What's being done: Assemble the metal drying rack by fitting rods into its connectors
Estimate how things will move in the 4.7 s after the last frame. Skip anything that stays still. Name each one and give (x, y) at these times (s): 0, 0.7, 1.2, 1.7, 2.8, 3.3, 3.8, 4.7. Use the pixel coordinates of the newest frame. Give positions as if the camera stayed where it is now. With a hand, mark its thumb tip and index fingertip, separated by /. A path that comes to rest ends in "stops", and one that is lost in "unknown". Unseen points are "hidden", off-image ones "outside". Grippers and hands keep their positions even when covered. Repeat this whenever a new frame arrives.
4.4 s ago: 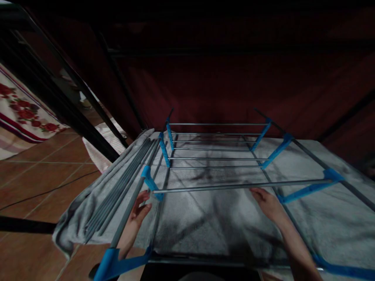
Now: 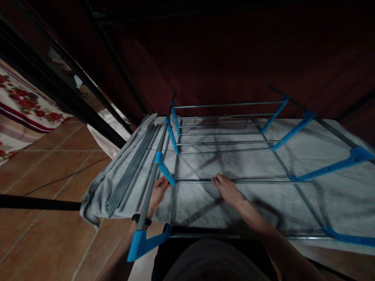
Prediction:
grey metal rod: (233, 180) (234, 183) (236, 182) (235, 183) (224, 180) (224, 180) (227, 182) (222, 180)
left hand: (170, 180)/(170, 179) (173, 183)/(173, 181) (175, 188)/(175, 186) (175, 188)/(175, 185) unknown
right hand: (216, 185)/(212, 183) (214, 187)/(210, 184) (214, 185)/(210, 183) (213, 186)/(209, 183) (210, 182)/(208, 183) (208, 183)/(208, 183) (211, 178)/(220, 178) (297, 186)/(293, 177)

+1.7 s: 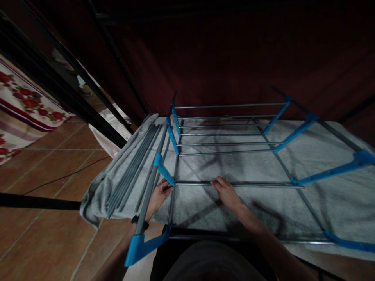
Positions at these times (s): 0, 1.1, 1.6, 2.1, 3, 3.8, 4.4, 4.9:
grey metal rod: (236, 184) (225, 182) (224, 181) (227, 183) (223, 181) stops
right hand: (213, 187)/(210, 184) (210, 183)/(208, 184) (208, 184)/(208, 184) (211, 179)/(220, 179) (298, 189)/(294, 179) (295, 191)/(289, 183) (293, 189)/(289, 180) (291, 189)/(287, 179)

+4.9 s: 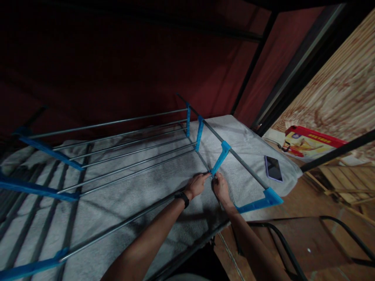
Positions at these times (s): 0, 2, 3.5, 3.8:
left hand: (203, 182)/(211, 174) outside (55, 275)/(66, 258) (61, 271)/(72, 256)
right hand: (215, 180)/(212, 173) (114, 234)/(110, 237) (111, 240)/(108, 240) (109, 240)/(108, 240)

